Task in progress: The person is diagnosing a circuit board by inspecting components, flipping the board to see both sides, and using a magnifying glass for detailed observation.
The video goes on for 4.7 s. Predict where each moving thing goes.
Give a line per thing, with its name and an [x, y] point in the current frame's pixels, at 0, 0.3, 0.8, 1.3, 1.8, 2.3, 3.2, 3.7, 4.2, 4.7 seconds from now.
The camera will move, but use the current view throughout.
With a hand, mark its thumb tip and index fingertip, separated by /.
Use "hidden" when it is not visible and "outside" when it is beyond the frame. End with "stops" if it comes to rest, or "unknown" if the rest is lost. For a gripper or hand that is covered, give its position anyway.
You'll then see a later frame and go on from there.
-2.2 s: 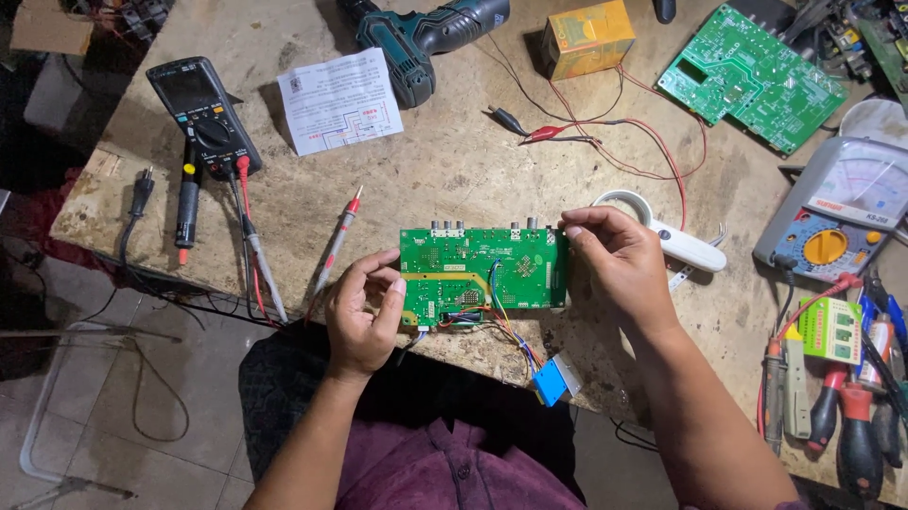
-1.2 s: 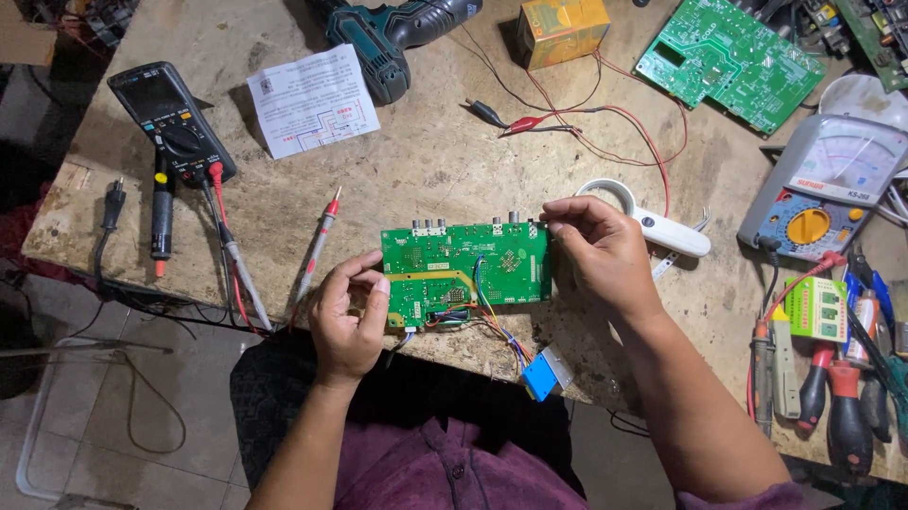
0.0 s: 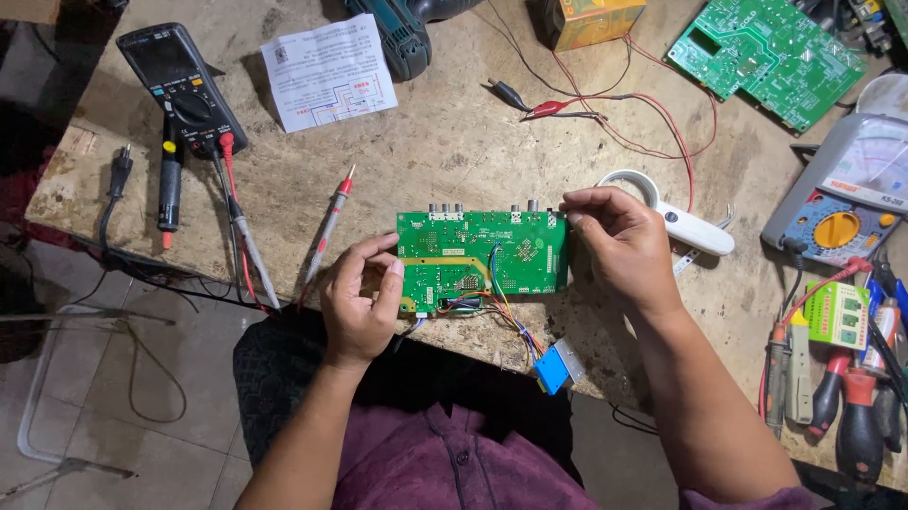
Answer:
green circuit board with yellow stripe and wired blue module: [482, 256] [481, 257] [481, 256] [481, 259] [482, 252] [486, 243] [478, 235] [480, 254] stops
left hand: [396, 264]/[397, 240] [396, 261]/[398, 239] [397, 258]/[398, 237] [386, 252]/[392, 239] [365, 262]/[369, 250] [370, 260]/[373, 253] [377, 486]/[366, 488] outside/[398, 508] outside [385, 286]/[385, 272]
right hand: [572, 217]/[568, 194] [570, 217]/[568, 194] [569, 217]/[565, 196] [563, 217]/[562, 196] [558, 208]/[559, 194] [558, 205]/[559, 192] [548, 190]/[569, 199] [550, 214]/[557, 199] [553, 220]/[558, 201] [562, 221]/[564, 195]

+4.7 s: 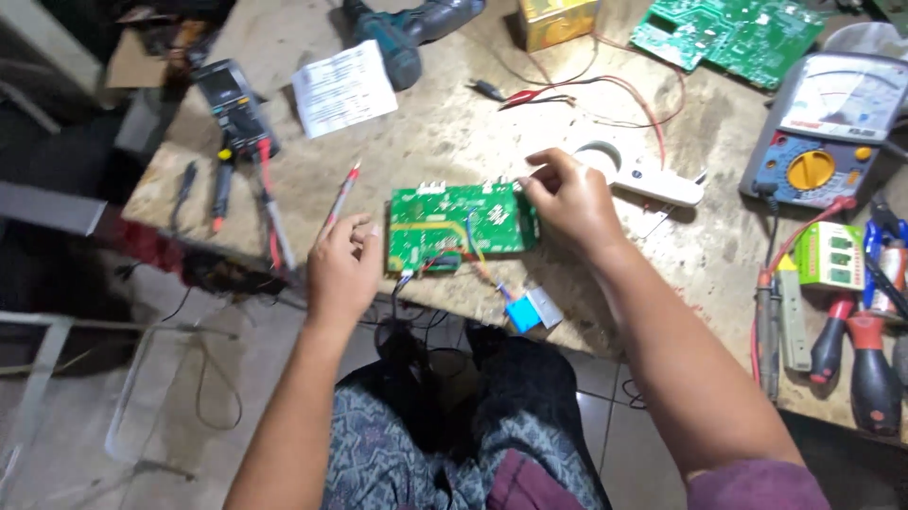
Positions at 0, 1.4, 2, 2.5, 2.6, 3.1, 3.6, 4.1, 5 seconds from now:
green circuit board with yellow stripe and wired blue module: [461, 224] [446, 203] stops
left hand: [372, 240]/[373, 230] [378, 212]/[371, 184] [375, 206]/[368, 174] [373, 207]/[364, 174] [373, 208]/[365, 176] stops
right hand: [526, 187]/[528, 166] [518, 171]/[518, 163] stops

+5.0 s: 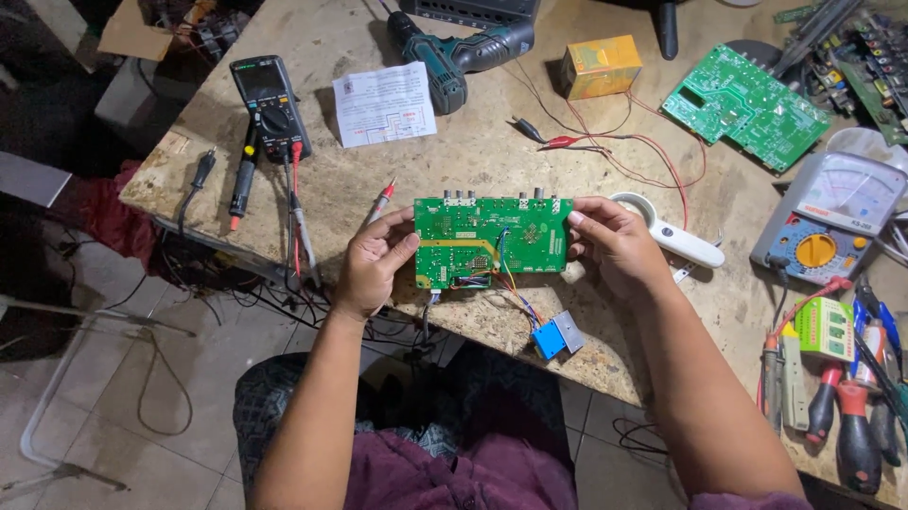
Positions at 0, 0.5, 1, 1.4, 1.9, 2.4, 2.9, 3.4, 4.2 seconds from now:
white magnifying glass: [658, 229] [658, 229] [658, 229] [658, 229] [658, 229] [668, 211] [470, 241] [495, 229] [545, 231]
right hand: [568, 216]/[565, 207] [570, 216]/[568, 208] [570, 214]/[569, 207] [569, 216]/[567, 207] [621, 220]/[632, 185] [646, 232]/[669, 201] [483, 249]/[472, 225] [500, 238]/[494, 210] [544, 243]/[544, 211]

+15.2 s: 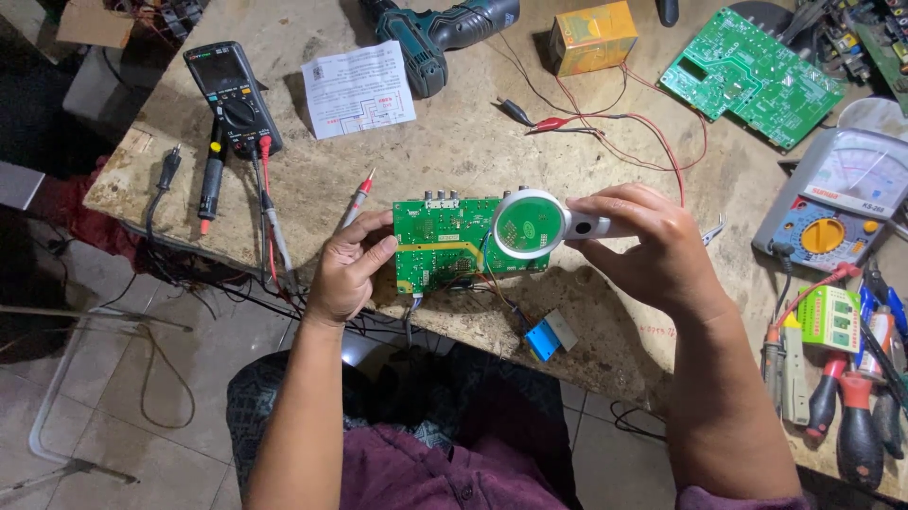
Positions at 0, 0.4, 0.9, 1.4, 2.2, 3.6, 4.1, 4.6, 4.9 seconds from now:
white magnifying glass: [570, 225] [570, 224] [575, 216] [580, 213] [666, 171] stops
left hand: [394, 240]/[393, 218] [393, 239]/[393, 216] [393, 239]/[393, 216] [393, 241]/[393, 218] [395, 242]/[393, 218] [387, 239]/[379, 214] [404, 288]/[396, 282] [389, 238]/[389, 233] [382, 218]/[387, 219]
right hand: [576, 236]/[568, 210] [576, 237]/[567, 211] [578, 229]/[573, 204] [582, 225]/[582, 193] [655, 187]/[681, 160] [559, 221]/[551, 214] [563, 214]/[557, 205] [558, 206]/[566, 193] [531, 237]/[559, 202]

